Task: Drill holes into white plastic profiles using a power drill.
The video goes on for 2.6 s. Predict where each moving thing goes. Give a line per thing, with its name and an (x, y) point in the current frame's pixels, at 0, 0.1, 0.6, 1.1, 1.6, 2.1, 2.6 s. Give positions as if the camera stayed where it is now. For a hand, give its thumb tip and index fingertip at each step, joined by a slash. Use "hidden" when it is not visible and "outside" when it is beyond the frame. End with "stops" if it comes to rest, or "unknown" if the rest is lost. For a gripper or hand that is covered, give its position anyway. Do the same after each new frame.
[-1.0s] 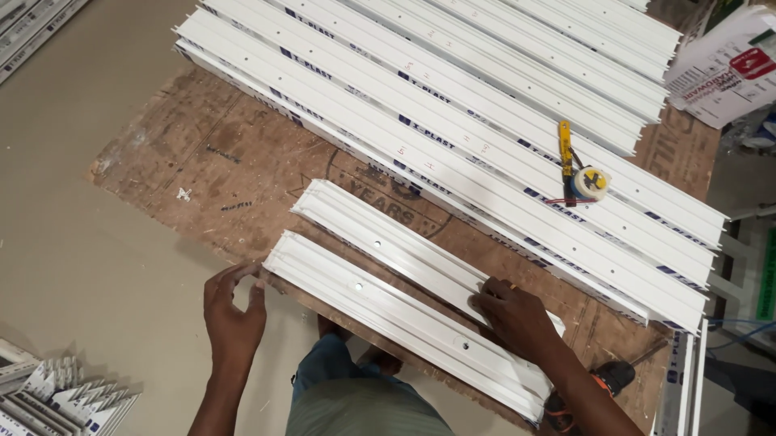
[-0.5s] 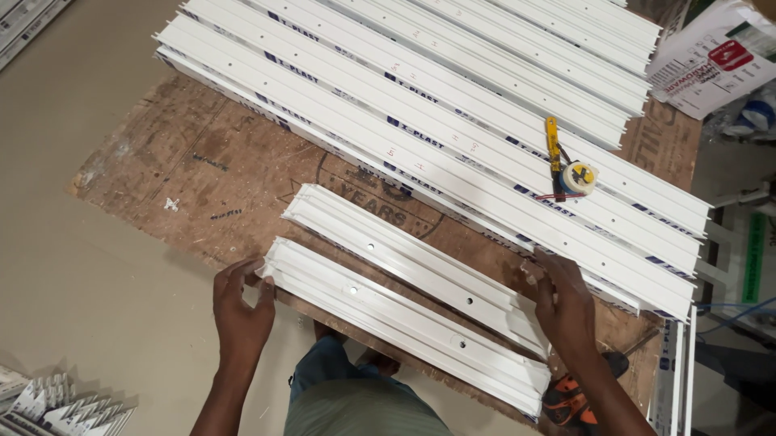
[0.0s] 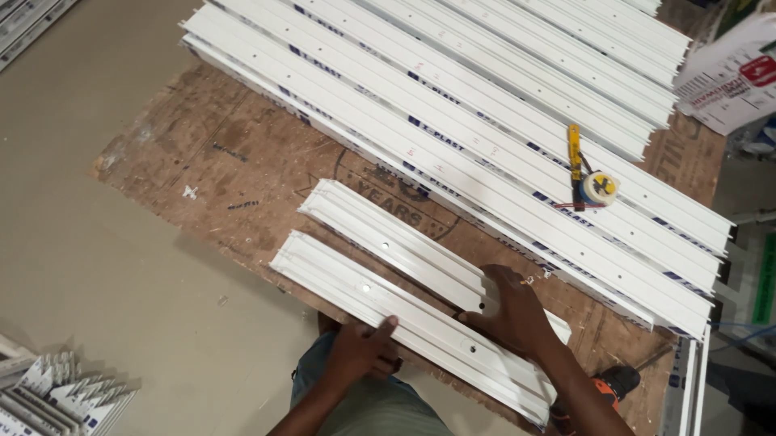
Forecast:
short white plastic profile: (434, 263) (433, 263) (448, 264) (396, 296) (392, 289) (418, 237) (423, 215)
short white plastic profile: (412, 325) (414, 324) (387, 297) (381, 266) (386, 297) (411, 249) (414, 228)
left hand: (391, 319)/(389, 349) (393, 316)/(392, 343) (351, 284)/(360, 303) (328, 284)/(333, 294) (358, 285)/(325, 281) (393, 245)/(365, 228) (415, 245)/(398, 231)
right hand: (464, 318)/(483, 270) (463, 318)/(482, 269) (462, 297)/(480, 272) (408, 332)/(423, 301) (397, 324)/(400, 276) (430, 273)/(436, 233) (467, 348)/(480, 330)

